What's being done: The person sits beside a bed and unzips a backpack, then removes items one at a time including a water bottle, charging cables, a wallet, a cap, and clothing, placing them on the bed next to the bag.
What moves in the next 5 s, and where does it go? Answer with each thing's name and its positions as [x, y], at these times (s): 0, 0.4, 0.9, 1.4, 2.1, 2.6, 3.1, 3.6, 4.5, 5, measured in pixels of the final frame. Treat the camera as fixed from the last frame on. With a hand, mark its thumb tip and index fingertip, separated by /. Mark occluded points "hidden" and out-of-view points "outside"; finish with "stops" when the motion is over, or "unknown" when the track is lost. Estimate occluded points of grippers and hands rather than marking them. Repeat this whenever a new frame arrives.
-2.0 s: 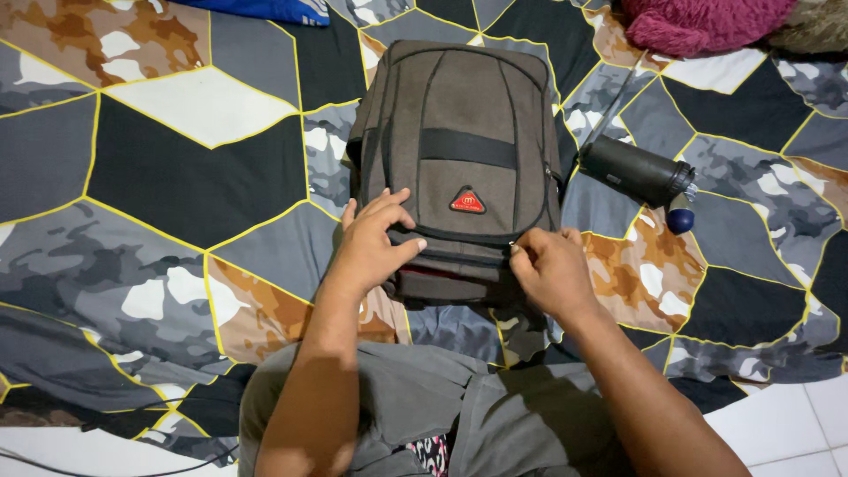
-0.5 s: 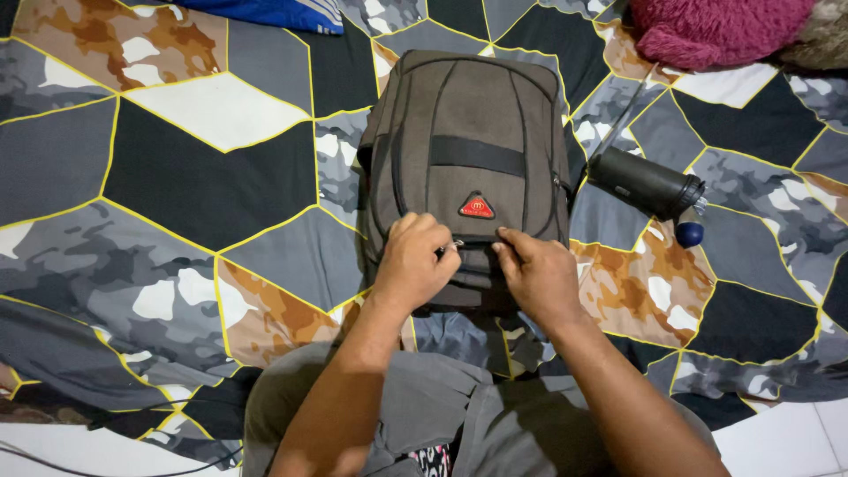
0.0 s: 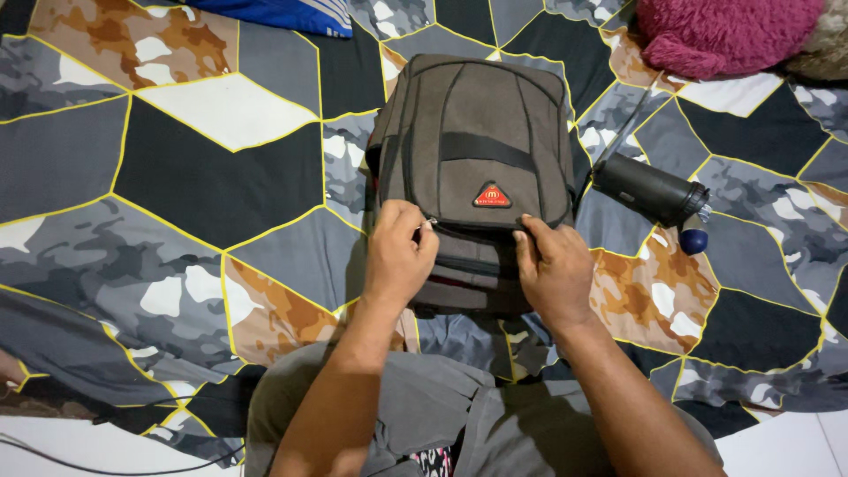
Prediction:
gray-brown backpack with red logo: [474, 183] [479, 183] [475, 182] [474, 181] [478, 184] [510, 177] [519, 179] [513, 176] [524, 179] [512, 177]
white cable with charger plug: hidden hidden hidden hidden [520, 250] [645, 221] [646, 218] [625, 226] [643, 236] [708, 240]
left hand: [425, 226]/[420, 222] [410, 214]/[405, 211] [398, 174]/[393, 172] [408, 186]/[408, 164] [421, 212]/[422, 173] [515, 262]/[521, 235] [567, 279]/[579, 231] [565, 278]/[576, 233] [613, 290]/[618, 250] [471, 254]/[481, 215]
right hand: [516, 234]/[525, 220] [525, 223]/[534, 208] [535, 185]/[545, 174] [503, 223]/[512, 210] [546, 264]/[547, 252] [660, 242]/[655, 236] [674, 246]/[660, 234] [665, 243]/[645, 230] [623, 244]/[608, 236] [713, 233]/[697, 245]

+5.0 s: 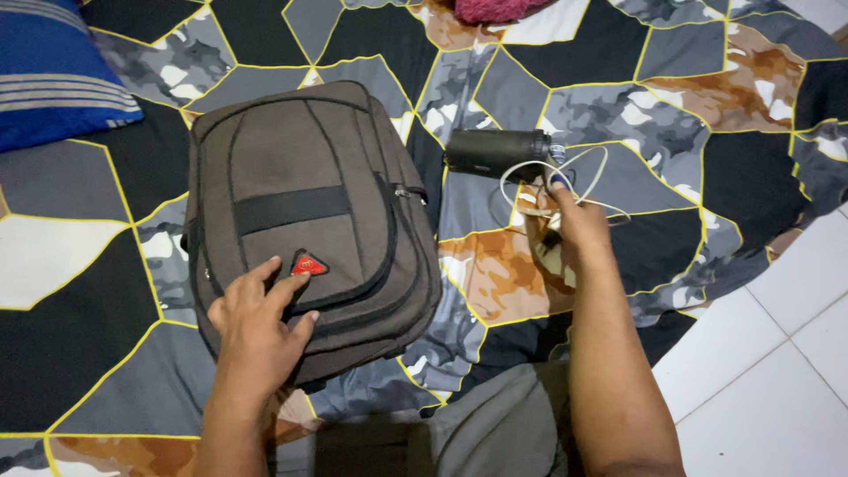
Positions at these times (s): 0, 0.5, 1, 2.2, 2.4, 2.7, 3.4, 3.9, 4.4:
gray-brown backpack with red logo: [307, 228] [301, 232] [280, 240] [236, 258] [242, 256] [256, 252] [282, 240] [264, 247] [256, 260]
white cable with charger plug: [554, 192] [545, 205] [542, 231] stops
coiled white cable: hidden hidden hidden hidden [237, 302] [320, 270] [432, 236] [407, 240] [465, 259]
left hand: [313, 319]/[301, 276] [278, 299]/[255, 285] [226, 280]/[212, 267] [219, 273]/[206, 265] [221, 273]/[208, 264] [227, 272]/[214, 264] [234, 263]/[223, 257] [232, 279]/[223, 269] [264, 312]/[246, 299]
right hand: [561, 181]/[559, 193] [577, 191]/[562, 217] [565, 203]/[565, 230] [270, 279]/[276, 269] [304, 285]/[301, 273] [366, 258]/[362, 255] [469, 239]/[473, 252] [443, 231]/[440, 229] [552, 216]/[534, 228]

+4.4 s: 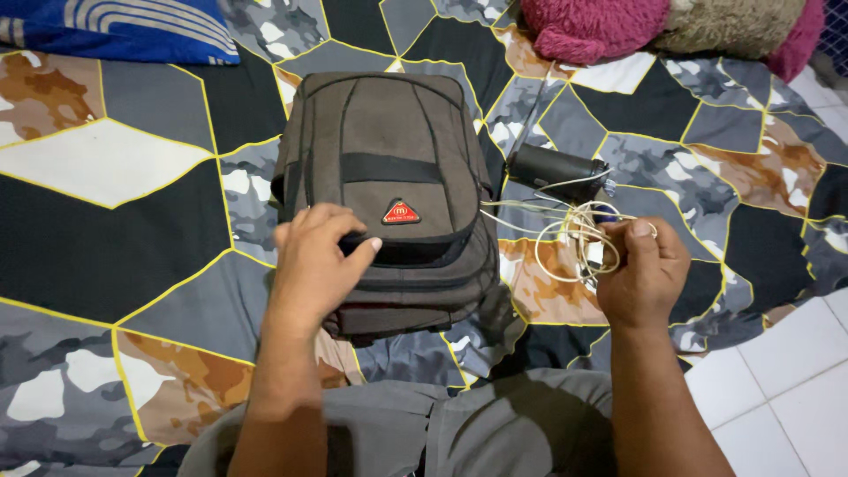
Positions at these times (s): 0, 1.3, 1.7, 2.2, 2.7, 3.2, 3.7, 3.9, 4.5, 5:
gray-brown backpack with red logo: [388, 203] [381, 196] [381, 196] [388, 198] [392, 198] [387, 197] [381, 196] [377, 190] [382, 191] [388, 192]
coiled white cable: [570, 241] [486, 229] [485, 241] [612, 184] [597, 198] [582, 233] stops
left hand: [376, 250]/[362, 235] [456, 245]/[462, 227] [474, 264]/[480, 239] [387, 271]/[392, 228] [379, 217]/[374, 206] [376, 214]/[372, 204] [382, 215]/[379, 204] [385, 215]/[380, 203] [385, 222]/[378, 204] [342, 214]/[307, 180]
right hand: [644, 223]/[622, 231] [513, 260]/[511, 227] [474, 276]/[470, 262] [649, 186]/[639, 189] [638, 185]/[637, 185] [612, 232]/[618, 210] [480, 253]/[471, 226] [381, 230]/[379, 221] [353, 191]/[350, 177] [339, 166]/[340, 148]

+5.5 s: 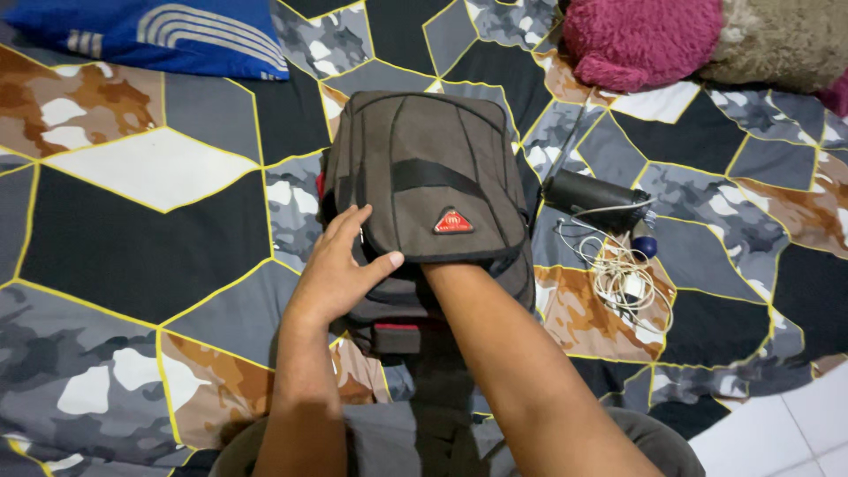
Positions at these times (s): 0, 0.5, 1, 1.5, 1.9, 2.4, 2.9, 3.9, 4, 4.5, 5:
black oblong case: hidden hidden hidden [507, 282] [576, 269] [573, 266] [572, 253] [579, 252] stops
left hand: [397, 260]/[364, 205] [385, 232]/[367, 193] [378, 236]/[368, 198] [384, 233]/[367, 200] [380, 235]/[368, 202] [382, 232]/[366, 203] [381, 230]/[363, 200] [388, 230]/[373, 204] [384, 223]/[370, 197] stops
right hand: [382, 197]/[383, 176] [383, 199]/[385, 174] [448, 274]/[428, 257] [531, 309]/[539, 292] [598, 310]/[616, 286] [586, 285]/[610, 283] [572, 277]/[593, 262] [469, 294]/[465, 275] [425, 265]/[421, 241] [369, 171]/[370, 155] [395, 176]/[396, 162]

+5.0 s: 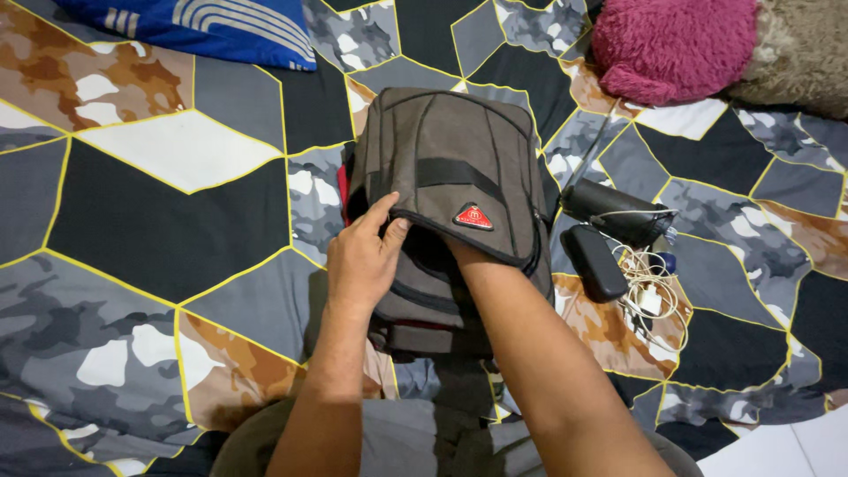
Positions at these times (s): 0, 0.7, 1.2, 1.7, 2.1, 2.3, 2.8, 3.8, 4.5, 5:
dark beaded string with tag: hidden hidden [503, 278] [595, 293] [622, 299] [645, 311] [634, 306] [641, 313] stops
left hand: [406, 217]/[395, 192] [404, 219]/[393, 198] [402, 221]/[394, 200] [397, 223]/[391, 204] [397, 223]/[389, 207] [398, 221]/[392, 205] [399, 220]/[392, 203] [407, 214]/[396, 194] [436, 275]/[416, 209] [433, 233]/[418, 215]
right hand: [417, 173]/[418, 160] [446, 244]/[446, 232] [537, 276]/[525, 273] [627, 277]/[612, 282] [648, 282]/[643, 295] [668, 275]/[664, 288] [661, 286]/[666, 280] [441, 170]/[443, 156] [452, 164]/[452, 149] [479, 218]/[476, 201]

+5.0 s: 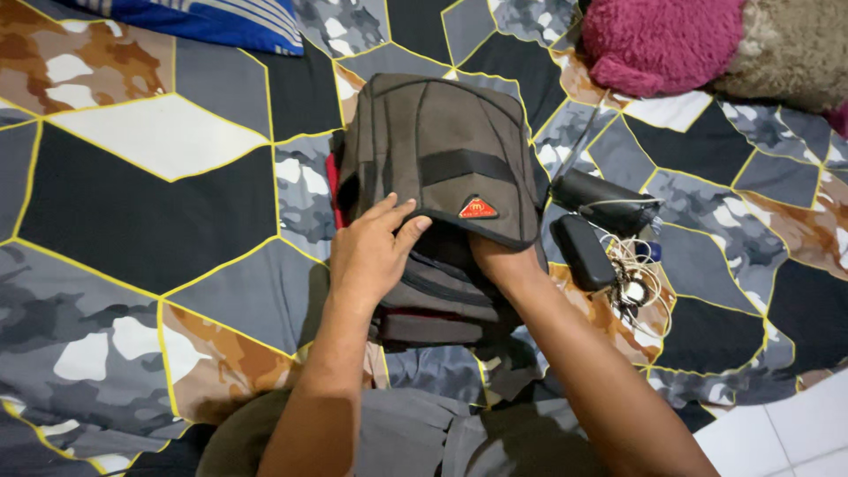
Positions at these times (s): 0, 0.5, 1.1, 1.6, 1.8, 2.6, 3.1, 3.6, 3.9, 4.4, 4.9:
dark folded glasses: hidden [516, 259] [552, 271] [649, 260] [644, 263] [627, 273] stops
left hand: [426, 220]/[410, 202] [426, 220]/[409, 205] [416, 219]/[408, 207] [415, 217]/[405, 209] [415, 218]/[405, 209] [426, 256]/[410, 197] [420, 227]/[417, 191] [419, 223]/[417, 191] stops
right hand: [471, 205]/[468, 188] [525, 274]/[528, 253] [598, 282]/[588, 266] [678, 286]/[675, 278] [670, 287]/[673, 281] [599, 290]/[606, 279] [465, 215]/[463, 195] [461, 186]/[460, 165] [474, 205]/[470, 188] [511, 253]/[507, 236] [565, 278]/[566, 264]

